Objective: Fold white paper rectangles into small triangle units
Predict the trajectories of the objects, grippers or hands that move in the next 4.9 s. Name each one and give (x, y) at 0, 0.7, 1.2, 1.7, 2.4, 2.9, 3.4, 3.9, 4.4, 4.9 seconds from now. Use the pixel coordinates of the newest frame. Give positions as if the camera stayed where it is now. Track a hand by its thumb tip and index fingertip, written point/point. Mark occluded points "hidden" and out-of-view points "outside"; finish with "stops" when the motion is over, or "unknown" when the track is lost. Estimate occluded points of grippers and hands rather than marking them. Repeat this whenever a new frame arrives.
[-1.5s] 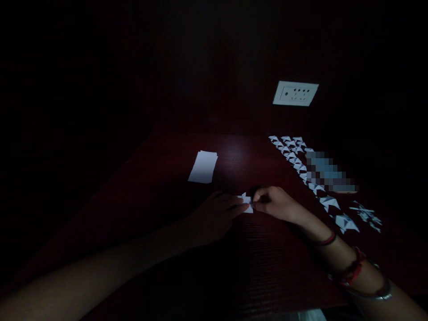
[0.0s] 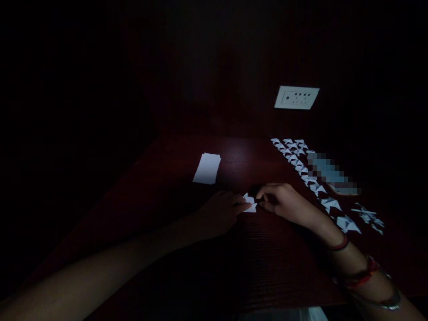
right hand: (264, 205)/(256, 204) (264, 210)/(257, 213) (263, 210)/(253, 211) (266, 210)/(257, 215) (265, 210)/(251, 213) (267, 206)/(252, 206) (267, 209)/(256, 211) (263, 209)/(252, 212) (262, 210)/(248, 210) (262, 211)/(246, 209)

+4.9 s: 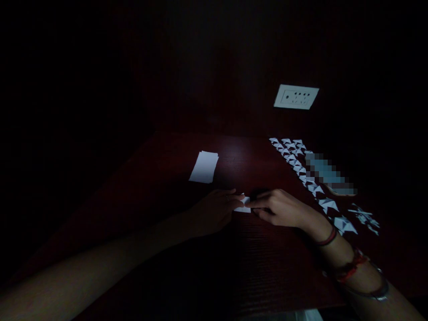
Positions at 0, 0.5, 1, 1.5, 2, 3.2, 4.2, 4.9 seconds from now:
left hand: (230, 211)/(246, 206) (231, 213)/(246, 207) (229, 213)/(244, 203) (231, 214)/(244, 205) (233, 214)/(245, 203) (232, 214)/(245, 205) (235, 222)/(249, 211) (235, 221)/(248, 210)
right hand: (259, 211)/(243, 209) (262, 211)/(252, 215) (262, 207)/(251, 207) (254, 202)/(250, 196) (254, 202)/(252, 203) (255, 206)/(247, 208) (261, 207)/(249, 209) (262, 209)/(251, 210)

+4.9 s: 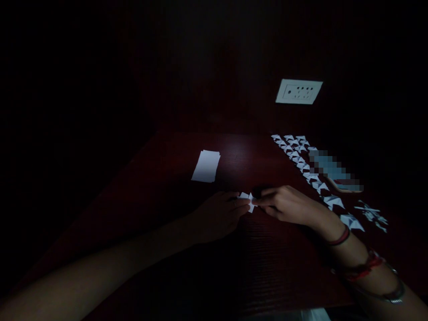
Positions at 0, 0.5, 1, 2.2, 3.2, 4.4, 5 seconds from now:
left hand: (239, 220)/(252, 209) (237, 218)/(251, 208) (237, 219)/(251, 208) (241, 212)/(243, 198) (242, 214)/(247, 207) (240, 212)/(252, 205) (240, 212)/(253, 205)
right hand: (266, 207)/(254, 209) (267, 204)/(251, 202) (267, 206)/(257, 209) (260, 215)/(248, 202) (257, 198)/(260, 203) (255, 200)/(253, 204) (254, 199)/(252, 201)

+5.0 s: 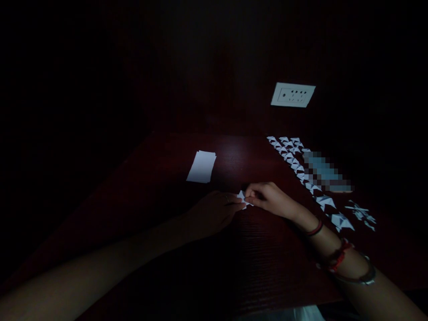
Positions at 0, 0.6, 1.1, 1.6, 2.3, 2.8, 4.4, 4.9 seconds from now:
right hand: (249, 200)/(247, 201) (248, 199)/(247, 201) (256, 204)/(248, 206) (257, 208)/(248, 211) (255, 208)/(248, 211) (259, 207)/(251, 210) (261, 207)/(256, 213) (265, 207)/(256, 211)

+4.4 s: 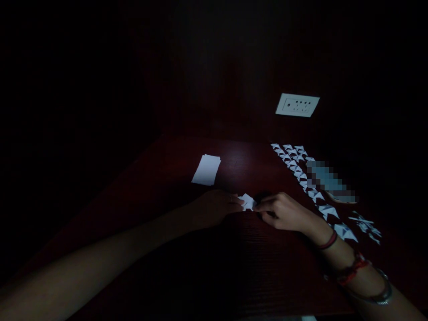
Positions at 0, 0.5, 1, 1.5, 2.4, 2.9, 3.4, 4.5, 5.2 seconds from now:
right hand: (263, 212)/(258, 217) (267, 212)/(258, 216) (266, 212)/(253, 213) (262, 200)/(253, 197) (261, 212)/(250, 203) (261, 217)/(250, 205) (262, 218)/(253, 208) (259, 213)/(252, 214) (254, 210)/(253, 211)

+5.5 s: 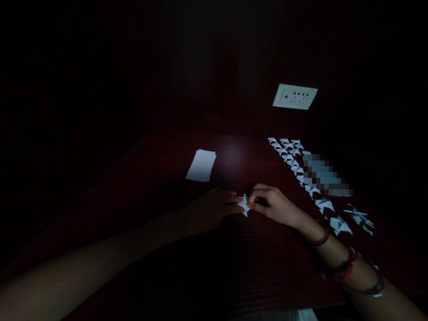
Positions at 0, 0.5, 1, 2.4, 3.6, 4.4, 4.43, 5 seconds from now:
right hand: (251, 205)/(250, 207) (249, 204)/(253, 205) (258, 207)/(249, 211) (262, 207)/(249, 211) (268, 204)/(247, 205) (253, 200)/(250, 200) (253, 200)/(249, 199) (253, 201)/(245, 191)

